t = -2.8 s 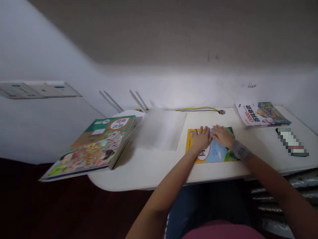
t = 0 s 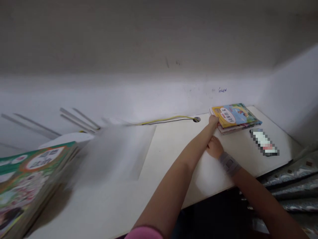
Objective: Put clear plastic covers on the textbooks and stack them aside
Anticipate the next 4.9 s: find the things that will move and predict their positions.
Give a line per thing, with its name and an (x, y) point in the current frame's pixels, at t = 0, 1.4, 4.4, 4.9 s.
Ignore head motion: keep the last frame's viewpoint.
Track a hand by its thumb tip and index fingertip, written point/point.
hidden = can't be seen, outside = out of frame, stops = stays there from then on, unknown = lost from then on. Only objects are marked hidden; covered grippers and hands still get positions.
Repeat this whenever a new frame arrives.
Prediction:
green illustrated textbook: (25, 183) (25, 183) hidden (186, 148)
clear plastic book cover: (115, 154) (111, 166) (110, 178) (110, 178)
right hand: (206, 144)/(204, 143) (199, 152)/(197, 143) (214, 169)/(212, 158) (194, 188)/(199, 165)

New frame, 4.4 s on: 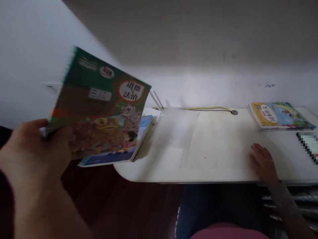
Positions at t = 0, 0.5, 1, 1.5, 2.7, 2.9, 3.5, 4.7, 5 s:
green illustrated textbook: hidden (223, 135) (215, 134) (206, 133) (201, 144) (200, 145) (202, 144) (212, 145) (213, 144)
clear plastic book cover: (175, 139) (175, 139) (178, 136) (175, 139) (178, 143) (177, 144) (178, 140) (211, 145) (212, 145)
right hand: (249, 157)/(248, 147) (235, 163)/(239, 148) unknown

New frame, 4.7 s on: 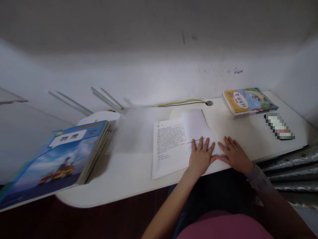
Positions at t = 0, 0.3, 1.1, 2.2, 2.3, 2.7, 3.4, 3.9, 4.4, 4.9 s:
left hand: (218, 156)/(215, 143) (219, 157)/(216, 143) (222, 158)/(222, 146) (205, 149)/(198, 133) (206, 150)/(199, 134) (205, 152)/(201, 136) (209, 151)/(205, 137) (212, 154)/(208, 139) unknown
right hand: (220, 158)/(219, 143) (220, 158)/(221, 142) (220, 156)/(223, 140) (227, 145)/(227, 133) (227, 145)/(227, 134) (227, 146)/(227, 134) (226, 147)/(227, 135) (226, 147)/(227, 135) (226, 147)/(227, 135) (226, 148)/(225, 136)

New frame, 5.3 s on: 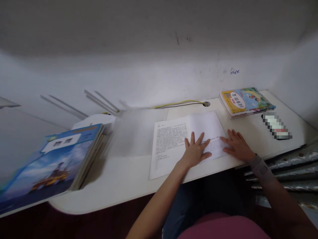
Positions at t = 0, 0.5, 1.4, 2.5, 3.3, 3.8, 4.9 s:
green illustrated textbook: (188, 142) (192, 140) (192, 141) (192, 142) (195, 141) stops
left hand: (211, 155)/(210, 140) (185, 148)/(179, 136) (159, 156)/(153, 147) (159, 156)/(153, 148) (159, 156)/(153, 148) (159, 156)/(153, 149) (157, 151)/(159, 148)
right hand: (224, 149)/(221, 138) (226, 145)/(225, 136) (205, 162)/(208, 146) (195, 152)/(193, 140) (199, 150)/(196, 139) (199, 149)/(197, 139) (191, 159)/(197, 140)

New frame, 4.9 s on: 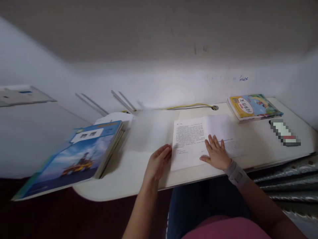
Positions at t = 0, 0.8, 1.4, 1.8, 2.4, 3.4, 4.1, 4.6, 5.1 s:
green illustrated textbook: (205, 140) (206, 134) (223, 137) (223, 138) (223, 138) (213, 138) stops
left hand: (169, 148)/(170, 146) (199, 135)/(201, 128) (212, 148)/(210, 138) (210, 153)/(205, 143) (210, 153)/(205, 144) (180, 153)/(176, 143) (186, 156)/(180, 145) (189, 156)/(179, 145) (189, 157)/(180, 144)
right hand: (200, 158)/(206, 140) (210, 141)/(207, 135) (236, 140)/(233, 135) (241, 135)/(239, 132) (244, 136)/(238, 135) (192, 152)/(189, 142) (192, 127)/(194, 115) (194, 130)/(195, 123) (193, 128)/(195, 122)

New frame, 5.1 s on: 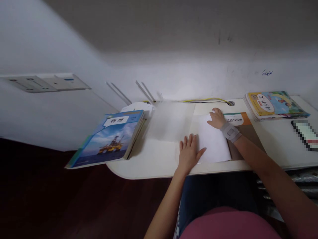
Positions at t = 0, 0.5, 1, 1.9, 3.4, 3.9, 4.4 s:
left hand: (204, 149)/(196, 136) (203, 149)/(196, 136) (202, 149)/(195, 136) (198, 148)/(191, 136) (173, 152)/(178, 140) stops
right hand: (208, 122)/(210, 116) (209, 118)/(209, 114) (211, 131)/(213, 118) (213, 135)/(215, 121) (206, 125)/(211, 115) (204, 129)/(210, 118) (206, 158)/(210, 137)

